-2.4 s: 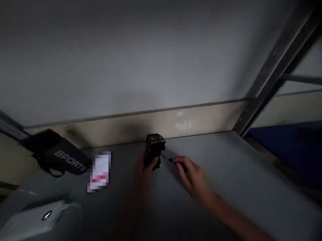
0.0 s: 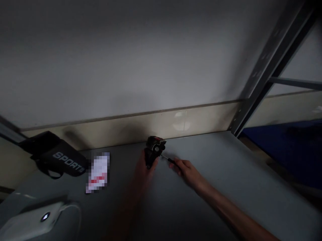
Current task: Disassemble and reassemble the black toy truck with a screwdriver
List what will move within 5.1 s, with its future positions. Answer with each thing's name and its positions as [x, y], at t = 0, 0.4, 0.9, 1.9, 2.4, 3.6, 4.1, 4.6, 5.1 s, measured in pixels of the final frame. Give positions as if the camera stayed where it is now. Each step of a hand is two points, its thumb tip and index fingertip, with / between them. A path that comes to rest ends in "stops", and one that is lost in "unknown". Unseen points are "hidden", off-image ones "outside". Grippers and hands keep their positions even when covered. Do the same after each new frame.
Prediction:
black toy truck: [153, 151] [152, 150] [154, 151] [153, 150] [153, 152] [145, 155] [147, 156] [157, 160] [161, 163]
small black-handled screwdriver: [171, 161] [170, 160] [172, 161] [170, 162] [170, 160] [177, 155] [171, 157] [174, 154] [174, 155]
left hand: [157, 157]/[152, 153] [157, 157]/[151, 152] [158, 157]/[153, 153] [158, 157]/[152, 152] [158, 156]/[153, 150] [150, 151]/[149, 152] [151, 151]/[151, 153] [154, 154]/[161, 158] [159, 160]/[161, 156]
right hand: [173, 157]/[170, 171] [171, 159]/[170, 171] [173, 159]/[171, 172] [171, 162]/[169, 173] [172, 160]/[169, 169] [176, 154]/[175, 155] [170, 157]/[167, 158] [178, 150]/[174, 154] [177, 154]/[173, 156]

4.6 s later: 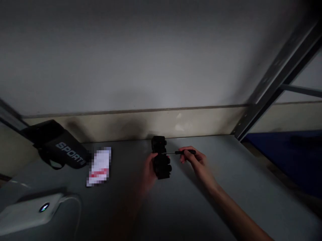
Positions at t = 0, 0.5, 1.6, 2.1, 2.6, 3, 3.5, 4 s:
black toy truck: [161, 157] [165, 161] hidden [170, 169] [171, 173] [171, 175] [169, 174] hidden
small black-handled screwdriver: [180, 153] [180, 153] [179, 157] [189, 156] [191, 156] [191, 158] [188, 157] [187, 157]
left hand: [159, 152]/[165, 156] [164, 158]/[165, 154] unknown
right hand: [184, 149]/[179, 153] [184, 153]/[179, 154] [182, 155]/[178, 157] [192, 147]/[188, 156] [191, 147]/[189, 158] [190, 148]/[188, 160] [185, 151]/[185, 162] [187, 149]/[189, 159]

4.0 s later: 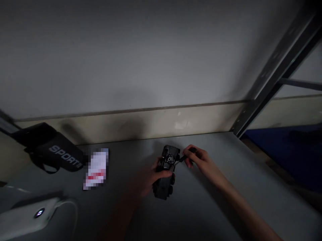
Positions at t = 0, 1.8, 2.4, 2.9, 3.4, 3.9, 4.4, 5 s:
black toy truck: hidden [160, 158] [154, 149] [156, 149] stops
small black-handled screwdriver: [185, 157] [178, 155] [170, 163] [172, 163] [170, 164] [172, 164] stops
right hand: [183, 149]/[187, 158] [179, 156]/[179, 159] [172, 163]/[171, 176] [172, 163]/[170, 174] [171, 164]/[170, 173] [172, 160]/[172, 172] [171, 163]/[171, 174] [171, 164]/[170, 176]

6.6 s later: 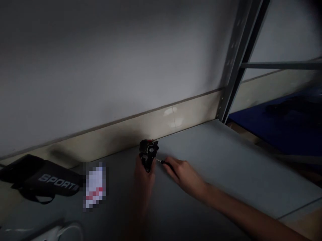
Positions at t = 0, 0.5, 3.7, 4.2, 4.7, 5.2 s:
black toy truck: [148, 154] [147, 154] [153, 169] stops
small black-handled screwdriver: [164, 163] [166, 163] [170, 171] stops
left hand: [153, 159]/[146, 155] [151, 158]/[144, 153] [145, 153]/[151, 151] [145, 152]/[150, 152] [145, 153]/[149, 151] [120, 180]/[120, 170]
right hand: [163, 165]/[165, 170] [162, 165]/[165, 172] [166, 152]/[161, 151] [166, 152]/[161, 152] [166, 154]/[161, 154] [169, 154]/[162, 155]

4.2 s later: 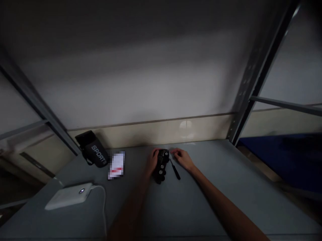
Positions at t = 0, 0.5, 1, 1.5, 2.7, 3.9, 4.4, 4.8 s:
small black-handled screwdriver: [175, 170] [175, 170] [175, 170] [175, 170] [175, 165] [175, 155] [177, 155] [177, 154]
left hand: [158, 151]/[162, 152] [158, 151]/[161, 151] [137, 164]/[138, 158] [123, 169]/[120, 165] unknown
right hand: [175, 156]/[170, 155] [175, 157]/[170, 156] [177, 157]/[171, 156] [176, 158]/[171, 157] [174, 166]/[176, 169] [174, 155]/[175, 157] [178, 151]/[179, 158] [178, 154]/[178, 152]

